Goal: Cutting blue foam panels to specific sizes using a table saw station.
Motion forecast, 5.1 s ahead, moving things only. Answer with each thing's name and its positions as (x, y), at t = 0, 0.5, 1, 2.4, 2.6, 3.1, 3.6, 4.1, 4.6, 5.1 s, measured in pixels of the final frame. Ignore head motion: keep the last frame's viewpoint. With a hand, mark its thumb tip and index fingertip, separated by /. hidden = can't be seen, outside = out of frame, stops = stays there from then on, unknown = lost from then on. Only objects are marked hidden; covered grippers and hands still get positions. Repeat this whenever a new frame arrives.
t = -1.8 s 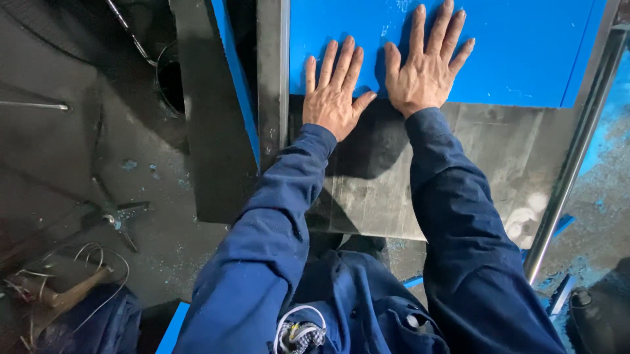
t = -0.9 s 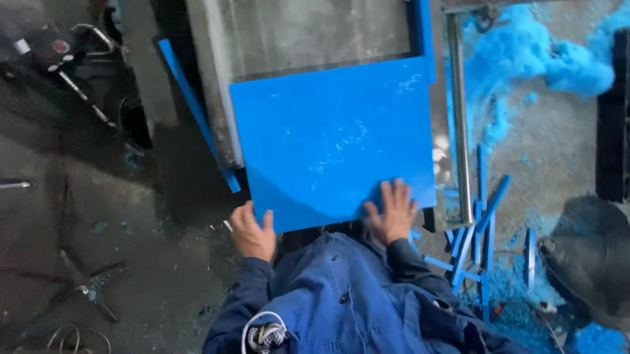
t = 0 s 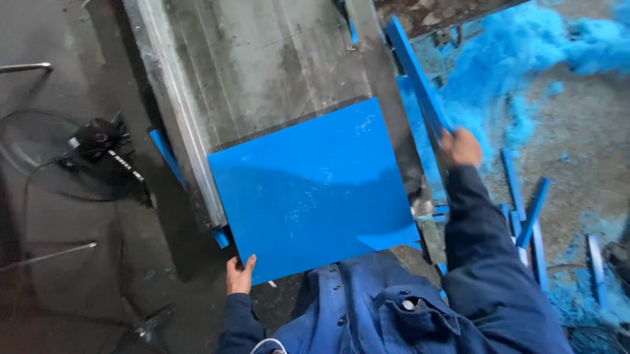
square blue foam panel: (310, 192) (314, 195) (368, 183) outside outside outside hidden hidden hidden hidden
left hand: (252, 256)/(241, 255) (262, 261)/(248, 255) (298, 225)/(285, 226) (367, 217)/(365, 216) (365, 230)/(366, 217) (327, 282)/(325, 274) outside outside outside outside
right hand: (443, 131)/(452, 141) (410, 228)/(403, 224) (481, 204)/(477, 200) (512, 252)/(515, 257) (450, 310)/(453, 317) outside outside outside outside outside

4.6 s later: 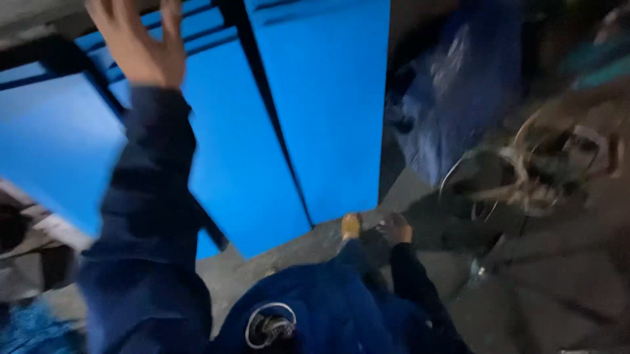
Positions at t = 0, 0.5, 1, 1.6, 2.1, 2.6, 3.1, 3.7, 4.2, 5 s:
long blue foam panel: (330, 108) (330, 108) (337, 98) (399, 194) (297, 284) (291, 315) (309, 319) (321, 353) outside outside
left hand: (169, 8)/outside outside outside (349, 130)/(359, 98) (162, 352)/(162, 343) outside outside outside outside outside
right hand: (388, 217)/(389, 211) (402, 59)/(408, 73) outside/(402, 2) (498, 145)/(481, 155) (367, 300)/(359, 281) (337, 233)/(354, 217) (367, 229)/(366, 239) (374, 266)/(388, 279) (297, 292)/(300, 283) outside

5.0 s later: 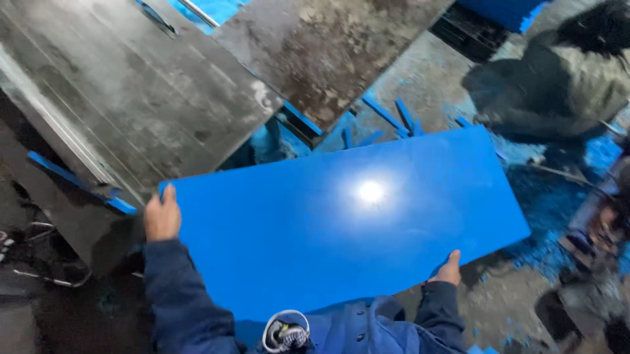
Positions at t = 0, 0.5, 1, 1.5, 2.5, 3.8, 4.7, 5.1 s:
long blue foam panel: (345, 221) (312, 149) (340, 85) (354, 52) outside stops
brown sliding saw table board: (330, 49) (330, 49) (330, 49) (330, 49) outside outside stops
left hand: (170, 186)/(162, 195) (147, 209)/(153, 224) (202, 162)/(202, 176) (263, 156)/(249, 173) (260, 99)/(233, 98) (261, 94)/(239, 90) (80, 142)/(64, 132) (95, 138)/(88, 129)
right hand: (459, 252)/(449, 244) (414, 123)/(406, 125) (405, 80)/(415, 84) (387, 83)/(419, 76) (367, 33)/(373, 52) (228, 68)/(228, 54) (240, 109)/(256, 78) (196, 122)/(186, 83)

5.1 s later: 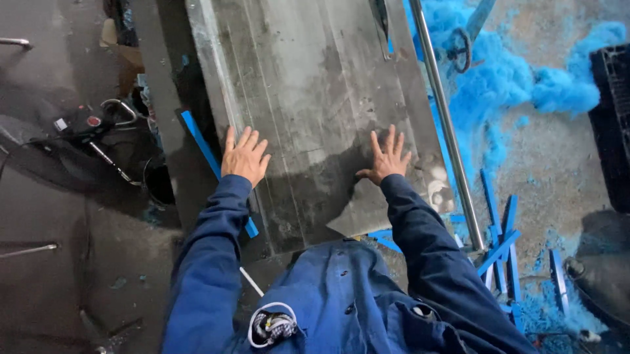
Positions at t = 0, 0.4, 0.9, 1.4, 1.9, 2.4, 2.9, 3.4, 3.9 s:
left hand: (268, 157)/(265, 141) (270, 155)/(263, 143) (279, 157)/(264, 146) (280, 156)/(263, 143) (278, 151)/(260, 146) (278, 154)/(257, 152) stops

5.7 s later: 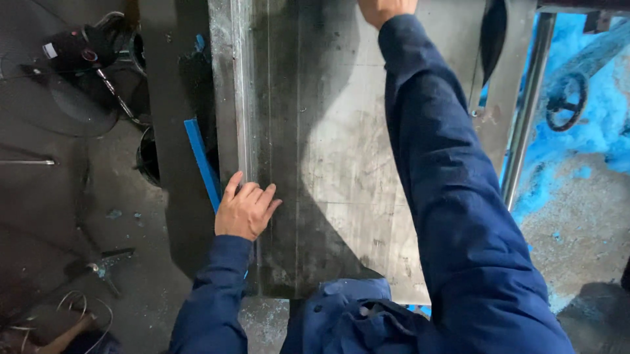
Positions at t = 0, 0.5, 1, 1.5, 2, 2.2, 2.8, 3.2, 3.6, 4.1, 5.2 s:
long blue foam panel: hidden hidden hidden outside (478, 7) (471, 26) (487, 52) (487, 67) (456, 84) (433, 108) (424, 159)
left hand: (277, 200)/(272, 186) (273, 200)/(269, 184) (277, 203)/(269, 184) (281, 206)/(271, 184) (285, 207)/(276, 180) (312, 164)/(303, 125) (322, 102)/(302, 52) (320, 122)/(299, 74) (317, 138)/(298, 94) (317, 156)/(297, 115) (311, 204)/(295, 168)

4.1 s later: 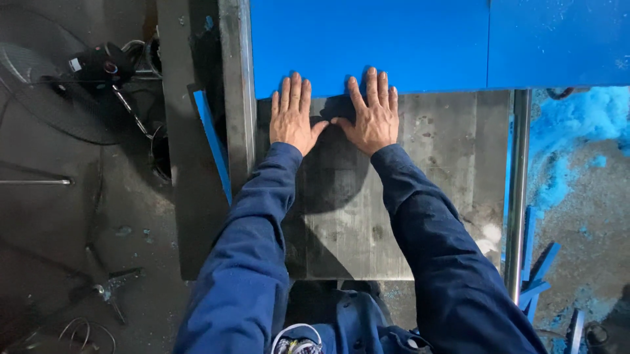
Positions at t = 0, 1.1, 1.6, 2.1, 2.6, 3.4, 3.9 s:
long blue foam panel: (433, 44) (430, 95) (414, 114) (372, 149) (373, 143) (396, 198) (400, 267)
left hand: (325, 122)/(304, 78) (322, 172)/(305, 130) (318, 193)/(301, 152) (320, 231)/(303, 190) (309, 279)/(289, 252) (356, 131)/(336, 119) (357, 211)/(336, 194)
right hand: (334, 120)/(352, 76) (335, 166)/(351, 127) (334, 185)/(348, 147) (335, 220)/(349, 185) (365, 273)/(380, 247) (460, 242)/(491, 235) (451, 328)/(452, 320)

